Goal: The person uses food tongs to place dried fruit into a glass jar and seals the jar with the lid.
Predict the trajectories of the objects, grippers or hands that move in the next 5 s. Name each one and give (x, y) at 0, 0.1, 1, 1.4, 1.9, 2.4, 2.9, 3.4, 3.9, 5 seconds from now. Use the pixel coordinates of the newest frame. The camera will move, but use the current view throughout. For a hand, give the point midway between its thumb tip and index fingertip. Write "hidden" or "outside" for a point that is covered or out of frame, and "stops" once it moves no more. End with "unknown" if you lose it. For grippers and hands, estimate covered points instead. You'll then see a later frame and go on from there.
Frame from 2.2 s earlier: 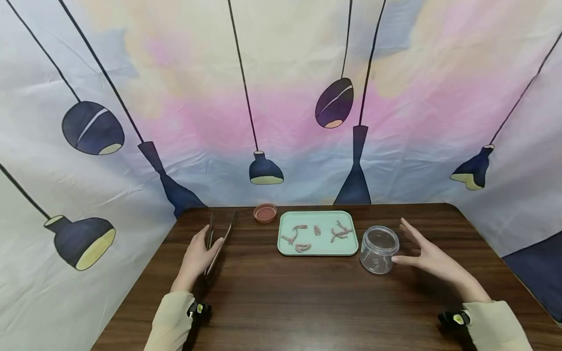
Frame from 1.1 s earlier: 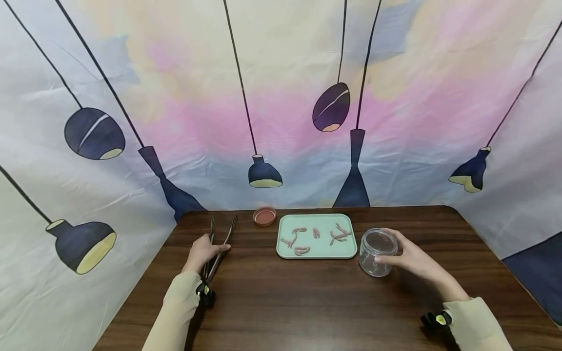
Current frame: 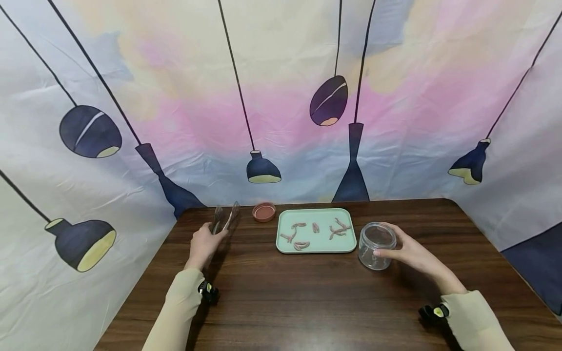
metal food tongs: (221, 226) (223, 223) (256, 221) (272, 228) (280, 238) (281, 239) (283, 240) (283, 240) (286, 237) (328, 216)
forked pinkish dried fruit strip: (288, 237) (288, 237) (288, 237) (288, 237) hidden hidden hidden hidden (298, 228) (342, 201)
left hand: (211, 228) (213, 226) (251, 221) (264, 233) (271, 245) (271, 246) (273, 246) (271, 247) (277, 242) (318, 222)

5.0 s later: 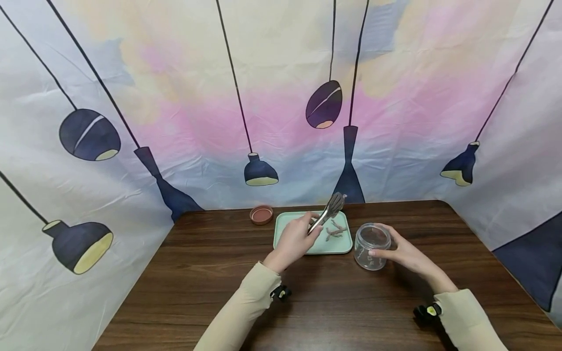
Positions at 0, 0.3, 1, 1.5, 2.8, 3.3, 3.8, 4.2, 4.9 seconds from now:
metal food tongs: (324, 216) (341, 216) (360, 228) (357, 229) (333, 221) (321, 211) (297, 196) (291, 196) (288, 206)
forked pinkish dried fruit strip: (338, 202) (356, 202) (377, 212) (365, 257) stops
left hand: (315, 222) (331, 223) (350, 236) (348, 237) (326, 226) (312, 216) (289, 202) (283, 200) (280, 211)

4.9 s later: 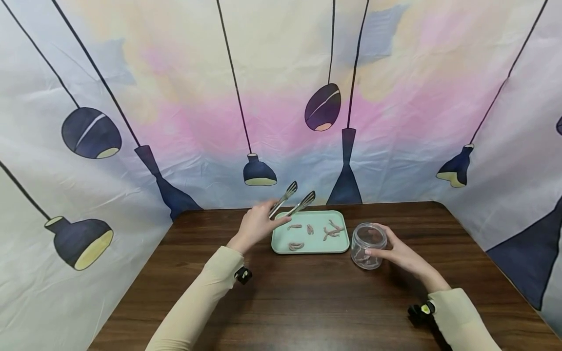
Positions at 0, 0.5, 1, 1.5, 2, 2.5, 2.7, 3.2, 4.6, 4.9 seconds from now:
metal food tongs: (286, 206) (285, 216) (284, 225) (283, 230) (282, 232) (281, 232) (282, 233) (283, 233) (276, 235) (275, 233)
left hand: (278, 210) (277, 220) (275, 227) (273, 233) (272, 236) (272, 237) (274, 237) (274, 237) (266, 240) (265, 238)

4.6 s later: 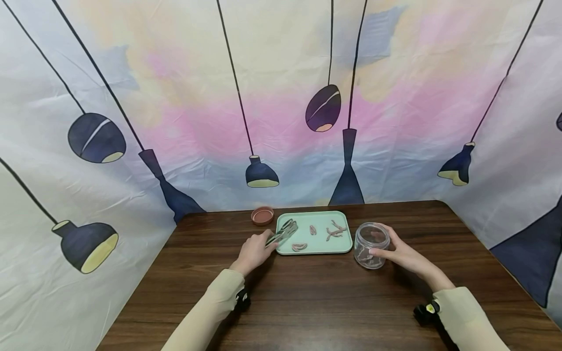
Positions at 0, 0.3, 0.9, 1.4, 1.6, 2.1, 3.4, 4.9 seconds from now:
metal food tongs: (278, 236) (277, 234) (272, 221) (266, 205) (265, 199) (265, 188) (292, 180) (341, 183)
curved pinkish dried fruit strip: (289, 228) (288, 226) (284, 213) (278, 196) (276, 188) (277, 177) (306, 169) (357, 174)
left hand: (269, 241) (268, 239) (262, 229) (257, 212) (256, 205) (255, 195) (282, 186) (330, 190)

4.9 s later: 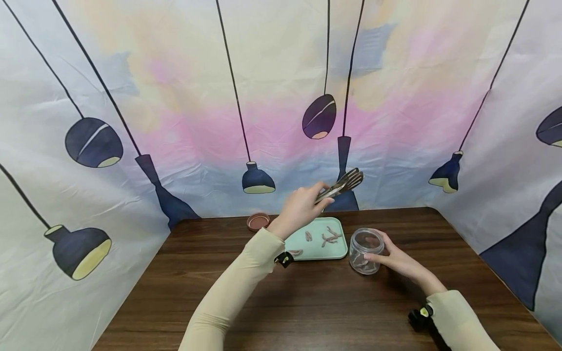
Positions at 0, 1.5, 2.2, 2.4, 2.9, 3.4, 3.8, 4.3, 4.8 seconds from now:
metal food tongs: (336, 188) (349, 219) (349, 230) (348, 231) (346, 232) (347, 233) (346, 235) (337, 233) (314, 228)
curved pinkish dried fruit strip: (352, 179) (364, 216) (365, 228) (365, 229) (364, 232) hidden hidden hidden hidden
left hand: (326, 195) (337, 226) (337, 236) (337, 238) (334, 240) (335, 240) (334, 241) (325, 237) (302, 231)

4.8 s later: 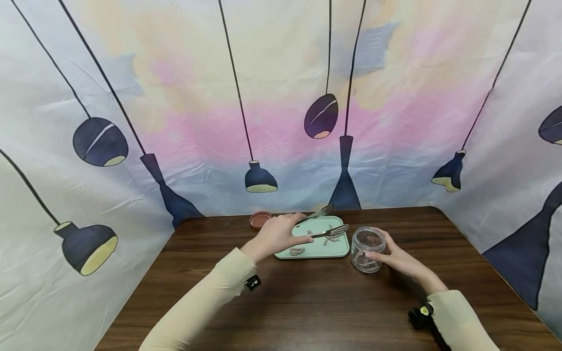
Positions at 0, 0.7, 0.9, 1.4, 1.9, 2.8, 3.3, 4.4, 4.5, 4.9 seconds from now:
metal food tongs: (315, 226) (291, 222) (290, 225) (286, 233) (285, 242) (287, 248) stops
left hand: (303, 229) (279, 225) (277, 228) (273, 237) (274, 247) (275, 254) stops

